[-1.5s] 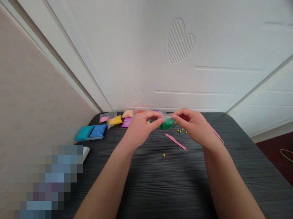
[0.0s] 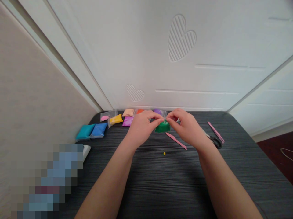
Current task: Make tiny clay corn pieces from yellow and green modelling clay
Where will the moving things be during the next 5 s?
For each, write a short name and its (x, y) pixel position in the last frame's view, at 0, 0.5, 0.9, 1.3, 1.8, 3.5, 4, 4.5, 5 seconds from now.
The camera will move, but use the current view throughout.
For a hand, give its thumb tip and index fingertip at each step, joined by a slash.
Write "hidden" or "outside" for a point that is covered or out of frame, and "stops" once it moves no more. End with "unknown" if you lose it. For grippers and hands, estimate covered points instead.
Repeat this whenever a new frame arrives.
left hand: (163, 119)/(165, 121) (156, 118)/(156, 121) (153, 119)/(153, 116) (154, 122)/(156, 121) (153, 126)/(156, 124) (152, 137)/(155, 128) stops
right hand: (170, 120)/(168, 122) (172, 118)/(168, 116) (170, 130)/(168, 131) (169, 144)/(167, 145) (174, 145)/(171, 144) unknown

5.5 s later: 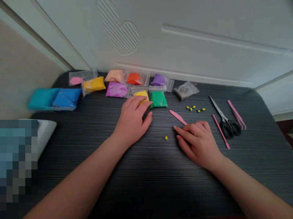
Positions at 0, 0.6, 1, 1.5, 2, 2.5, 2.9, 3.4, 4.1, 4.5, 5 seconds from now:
left hand: (151, 114)/(152, 104) (151, 114)/(153, 104) (154, 117)/(158, 106) stops

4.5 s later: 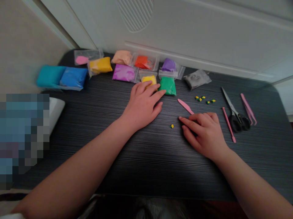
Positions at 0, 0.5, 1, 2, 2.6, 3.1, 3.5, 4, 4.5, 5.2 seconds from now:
small green clay leaf piece: hidden (181, 117) (181, 117) (182, 118) hidden hidden hidden (186, 120) (204, 122) hidden
right hand: (185, 129)/(180, 119) (187, 127)/(183, 118) (185, 128)/(181, 118) (187, 126)/(183, 117) (184, 128)/(181, 118) (183, 131)/(179, 119) (183, 130)/(179, 118) (188, 128)/(185, 118) (224, 119)/(229, 111) unknown

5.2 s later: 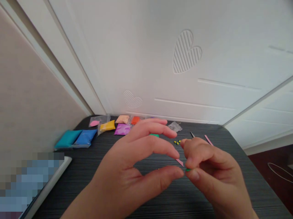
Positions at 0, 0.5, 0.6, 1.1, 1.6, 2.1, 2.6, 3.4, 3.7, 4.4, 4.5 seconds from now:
small green clay leaf piece: (188, 170) (185, 171) (186, 170) (186, 165) (187, 165) (188, 166) (189, 166) (183, 159) (182, 149) (176, 140) (176, 140)
left hand: (173, 168)/(178, 162) (173, 167)/(176, 165) (173, 166)/(177, 164) (173, 162)/(181, 162) (171, 160)/(183, 156) (174, 163)/(182, 164) (177, 170)/(187, 163) (173, 159)/(179, 153) (165, 154)/(174, 149) (168, 153)/(177, 145) (170, 150)/(175, 144)
right hand: (185, 172)/(188, 168) (183, 175)/(184, 173) (183, 174)/(184, 171) (184, 169)/(185, 164) (183, 167)/(183, 161) (183, 171)/(183, 170) (189, 168)/(189, 167) (197, 165)/(184, 156) (200, 160)/(184, 147) (183, 187)/(182, 142) (181, 186)/(184, 142)

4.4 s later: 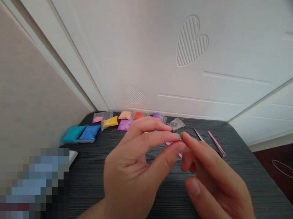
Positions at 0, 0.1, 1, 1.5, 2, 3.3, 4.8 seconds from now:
small green clay leaf piece: (181, 135) (181, 135) (189, 145) (190, 150) (188, 147) (188, 154) (166, 167)
left hand: (173, 148)/(183, 140) (174, 145)/(180, 138) (188, 148)/(191, 148) (187, 153)/(191, 151) (184, 152)/(189, 146) (186, 154)/(188, 154) (160, 165)/(163, 160)
right hand: (189, 182)/(188, 137) (186, 181)/(190, 137) (205, 156)/(203, 141) (199, 158)/(194, 148) (194, 153)/(193, 150) (193, 160)/(187, 151) (171, 168)/(167, 168)

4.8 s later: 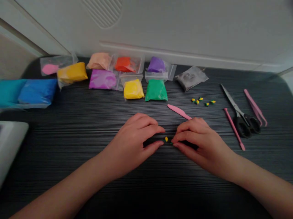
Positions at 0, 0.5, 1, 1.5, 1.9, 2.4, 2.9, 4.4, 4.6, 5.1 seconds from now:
small green clay leaf piece: (172, 143) (169, 141) (169, 141) (170, 141) (170, 142) (172, 149) (173, 158) stops
tiny yellow clay corn cob: (166, 139) (165, 139) (165, 139) (166, 140) (166, 141) (167, 146) (169, 154) stops
left hand: (162, 141)/(166, 133) (161, 141)/(168, 136) (160, 138)/(168, 135) (164, 136)/(167, 139) (163, 137)/(167, 140) (163, 143)/(169, 144) (163, 150)/(171, 152) stops
right hand: (179, 145)/(173, 144) (176, 143)/(171, 141) (175, 143)/(170, 138) (176, 144)/(172, 140) (177, 145)/(172, 142) (180, 151)/(174, 148) (180, 159)/(175, 158) (180, 157)/(175, 154) (181, 157)/(176, 155) (180, 159)/(175, 156)

